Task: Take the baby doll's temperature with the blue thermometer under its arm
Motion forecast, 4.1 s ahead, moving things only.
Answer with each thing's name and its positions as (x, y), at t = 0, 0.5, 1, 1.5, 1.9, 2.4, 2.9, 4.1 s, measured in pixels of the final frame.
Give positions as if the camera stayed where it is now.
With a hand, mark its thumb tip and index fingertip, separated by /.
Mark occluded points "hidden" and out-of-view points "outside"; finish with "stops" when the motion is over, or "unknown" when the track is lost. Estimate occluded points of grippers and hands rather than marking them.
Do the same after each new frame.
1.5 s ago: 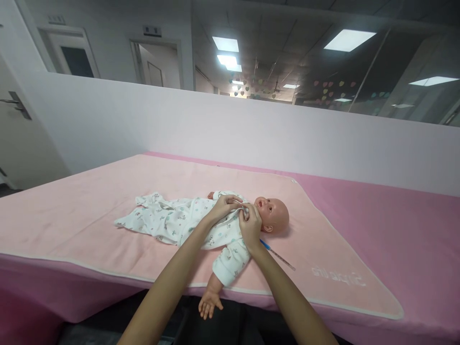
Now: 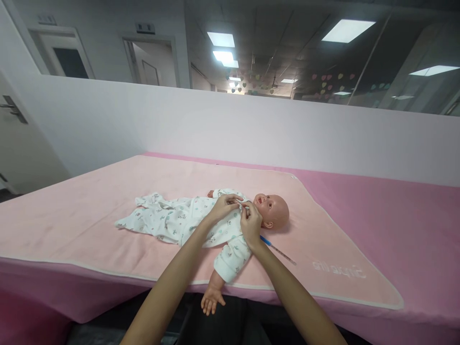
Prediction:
left hand: (240, 206)/(243, 201) (243, 208)/(245, 203) (242, 206)/(245, 200) (238, 200)/(241, 200) (227, 209)/(228, 212) (225, 215)/(228, 214) stops
right hand: (246, 208)/(240, 206) (248, 207)/(243, 206) (245, 210)/(242, 202) (244, 209)/(240, 202) (232, 213)/(227, 211) stops

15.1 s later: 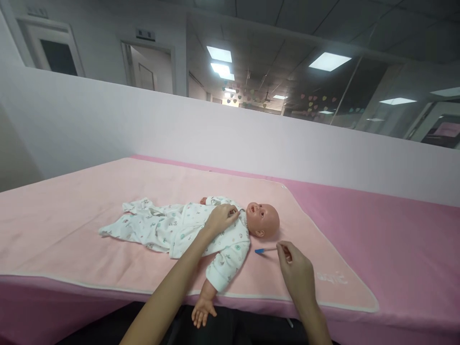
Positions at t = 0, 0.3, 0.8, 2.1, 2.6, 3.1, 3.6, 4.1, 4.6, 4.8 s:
right hand: (281, 246)/(278, 249) (260, 242)/(259, 254) (269, 184)/(260, 181) (269, 253)/(257, 245) (235, 219)/(226, 209) stops

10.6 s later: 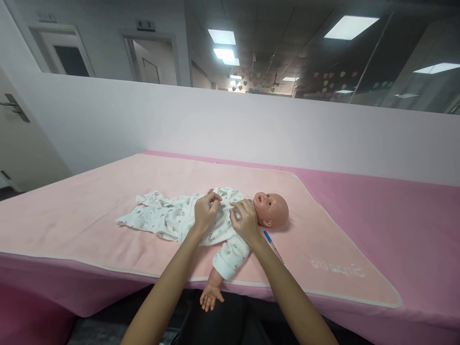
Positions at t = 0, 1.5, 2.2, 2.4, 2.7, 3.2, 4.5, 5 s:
left hand: (216, 201)/(222, 201) (223, 213)/(226, 211) (223, 213)/(225, 211) (223, 213)/(225, 212) (223, 212)/(225, 212) (223, 211)/(225, 212) (205, 218)/(210, 216) (202, 217)/(207, 210)

